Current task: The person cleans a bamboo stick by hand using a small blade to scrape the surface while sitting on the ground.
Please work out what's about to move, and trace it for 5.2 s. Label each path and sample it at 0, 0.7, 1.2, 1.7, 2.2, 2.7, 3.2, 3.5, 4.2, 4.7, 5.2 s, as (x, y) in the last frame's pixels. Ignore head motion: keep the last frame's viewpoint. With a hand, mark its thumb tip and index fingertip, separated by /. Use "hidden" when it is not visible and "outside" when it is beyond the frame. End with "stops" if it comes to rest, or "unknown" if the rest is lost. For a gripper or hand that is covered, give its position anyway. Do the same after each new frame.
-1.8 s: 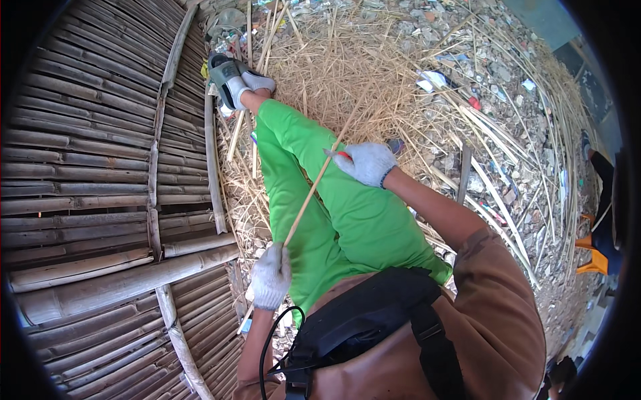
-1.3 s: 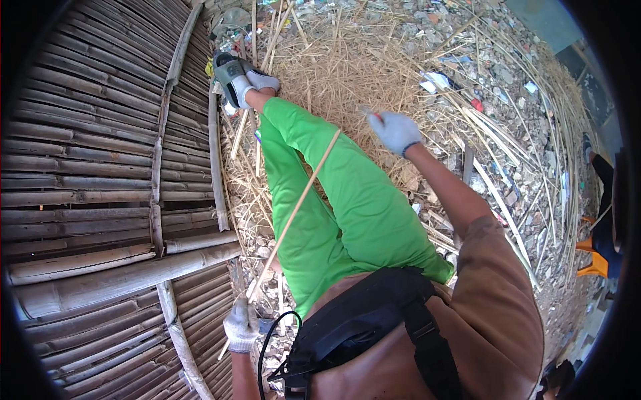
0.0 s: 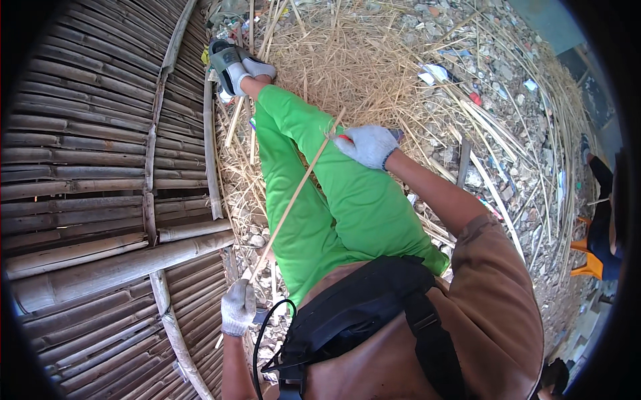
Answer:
thin bamboo stick: (285, 214) (325, 147) (324, 150) (295, 197) (278, 226) (322, 195) (367, 149) (377, 140) (384, 131) (351, 143) (330, 139)
red-handled utility knife: (343, 138) (346, 128) (340, 142) (339, 143) (380, 97) (375, 109) (428, 51) (440, 49) (439, 53) (385, 83) (357, 135)
left hand: (250, 286)/(249, 283) (298, 206)/(296, 210) (297, 198)/(294, 202) (262, 262)/(263, 264) (246, 301)/(243, 296) (297, 249)/(296, 245) (314, 250)/(311, 240) (318, 250)/(312, 240) (321, 249)/(328, 244) (312, 233)/(314, 230) (313, 200)/(311, 196)
right hand: (335, 143)/(353, 147) (340, 129)/(354, 136) (334, 147)/(351, 150) (331, 147)/(351, 152) (369, 92)/(384, 111) (362, 106)/(366, 116) (409, 46)/(393, 57) (419, 46)/(404, 57) (411, 52)/(408, 66) (362, 83)/(370, 99) (348, 134)/(366, 143)

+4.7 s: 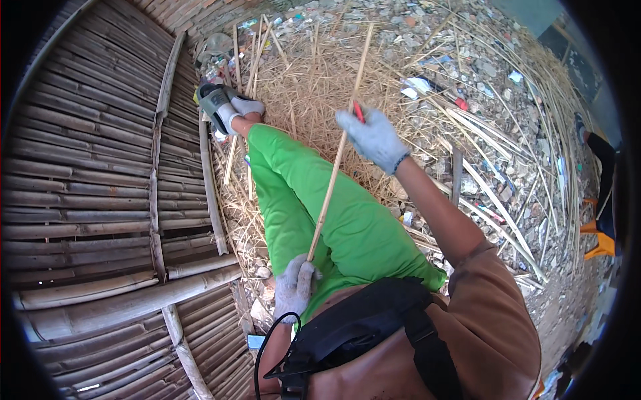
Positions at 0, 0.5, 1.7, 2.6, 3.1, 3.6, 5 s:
thin bamboo stick: (334, 175) (317, 172) (287, 251) (300, 226) (306, 196) (317, 173) (317, 174)
red-handled utility knife: (359, 111) (342, 163) (329, 173) (368, 111) (332, 168) stops
left hand: (307, 263)/(310, 259) (306, 232)/(305, 228) (257, 326)/(255, 321) (269, 319)/(266, 316) (288, 262)/(289, 265) (292, 234)/(288, 240) (296, 226)/(293, 230)
right hand: (335, 115)/(347, 128) (332, 164)/(353, 169) (317, 179)/(340, 180) (366, 113)/(381, 125) (323, 172)/(344, 173) (316, 176)/(345, 183) (321, 176)/(343, 179)

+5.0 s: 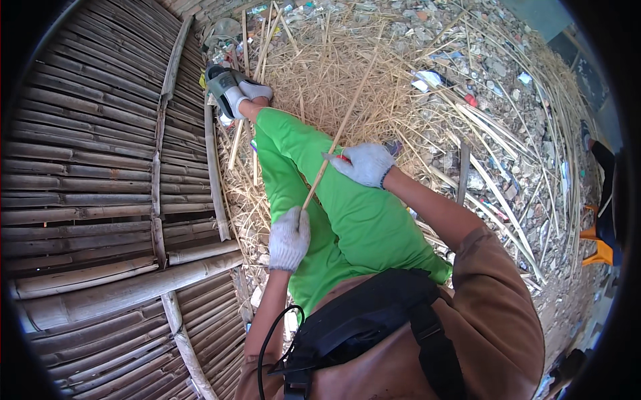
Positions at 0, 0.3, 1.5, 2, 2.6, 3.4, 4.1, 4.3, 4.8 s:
thin bamboo stick: (327, 160) (327, 160) (317, 185) (308, 202) (275, 255) (323, 178) (312, 199) (299, 228) (260, 262)
red-handled utility knife: (342, 158) (343, 157) (347, 155) (346, 159) (360, 141) (351, 156) (349, 157) (347, 158) (357, 150)
left hand: (304, 212)/(301, 216) (303, 210)/(299, 211) (293, 239)/(292, 247) (279, 257)/(278, 265) (249, 331)/(248, 332) (297, 226)/(290, 235) (296, 237)/(290, 245) (277, 275)/(274, 281) (247, 330)/(243, 328)
right hand: (331, 162)/(353, 167) (333, 163)/(354, 168) (337, 159)/(359, 167) (333, 162)/(355, 170) (348, 145)/(364, 156) (341, 156)/(361, 166) (339, 161)/(363, 166) (337, 162)/(360, 167) (348, 149)/(365, 159)

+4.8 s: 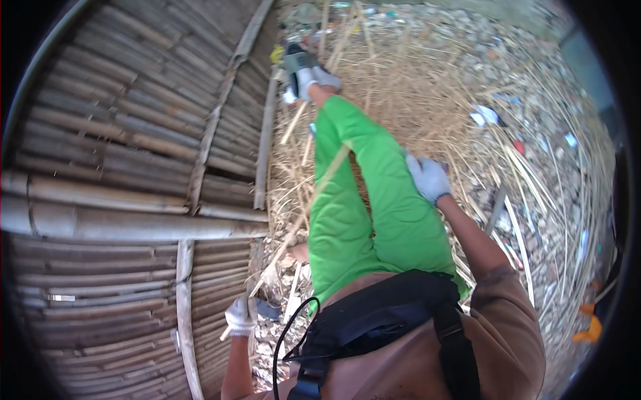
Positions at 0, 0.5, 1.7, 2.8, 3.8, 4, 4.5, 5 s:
thin bamboo stick: (291, 235) (381, 177) (309, 235) (356, 196) (382, 167) (384, 168) (312, 228) (360, 192)
red-handled utility knife: (417, 160) (413, 161) (421, 152) (406, 164) (398, 163) (402, 164) (404, 164) (419, 151)
left hand: (254, 296)/(251, 293) (345, 220)/(341, 214) (255, 292)/(252, 291) (310, 242)/(307, 244) (344, 205)/(336, 210) (342, 206)/(332, 211) (260, 282)/(255, 285) (317, 239)/(313, 244)
right hand: (410, 156)/(420, 171) (407, 161)/(417, 175) (417, 144)/(422, 163) (396, 161)/(411, 180) (391, 162)/(408, 179) (391, 162)/(409, 180) (395, 162)/(409, 176) (410, 150)/(416, 164)

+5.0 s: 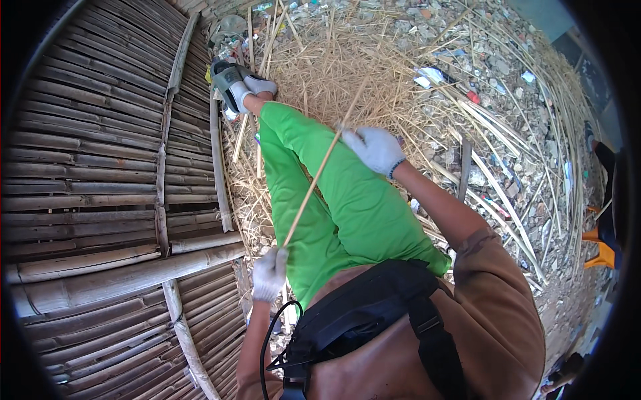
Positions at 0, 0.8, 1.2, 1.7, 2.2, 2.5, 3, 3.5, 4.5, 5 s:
thin bamboo stick: (309, 193) (293, 222) (266, 223) (320, 177) (279, 243) (266, 235) (316, 177) (280, 243) (305, 197) (249, 251)
red-handled utility knife: (355, 134) (350, 153) (361, 134) (344, 155) (346, 154) (365, 140) (346, 155) (350, 154) (350, 155) (368, 142)
left hand: (281, 252)/(280, 257) (260, 288)/(258, 293) (246, 303)/(246, 307) (296, 215)/(287, 225) (244, 306)/(240, 313) (240, 311)/(239, 315) (295, 212)/(285, 223) (247, 305)/(242, 311) (271, 248)/(267, 253) (230, 323)/(226, 322)
right hand: (343, 137)/(357, 148) (337, 157)/(358, 166) (351, 132)/(367, 147) (333, 156)/(359, 167) (337, 155)/(358, 165) (354, 141)/(367, 153) (335, 158)/(358, 167) (338, 154)/(360, 166) (338, 156)/(362, 170) (357, 140)/(368, 156)

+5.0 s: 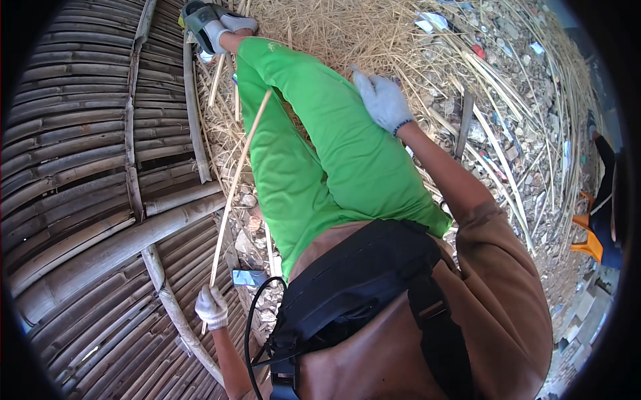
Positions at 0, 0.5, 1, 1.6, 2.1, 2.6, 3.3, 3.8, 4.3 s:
thin bamboo stick: (229, 202) (295, 121) (260, 185) (293, 137) (287, 158) (282, 82) outside (196, 98) (224, 97)
red-handled utility knife: (365, 80) (334, 91) (341, 92) (333, 95) (392, 52) (328, 71) (352, 19) (391, 94) (425, 100)
left hand: (214, 284)/(210, 284) (264, 168)/(260, 172) (224, 260)/(217, 258) (259, 191)/(253, 189) (234, 241)/(229, 235) (285, 166)/(289, 166) (295, 54)/(287, 47) (251, 93)/(255, 74) (228, 96)/(236, 75)
right hand: (351, 76)/(363, 95) (322, 92)/(351, 106) (327, 88)/(352, 105) (319, 95)/(345, 106) (387, 42)/(399, 62) (326, 66)/(344, 70) (331, 32)/(336, 33) (370, 122)/(369, 107) (410, 126)/(407, 117)

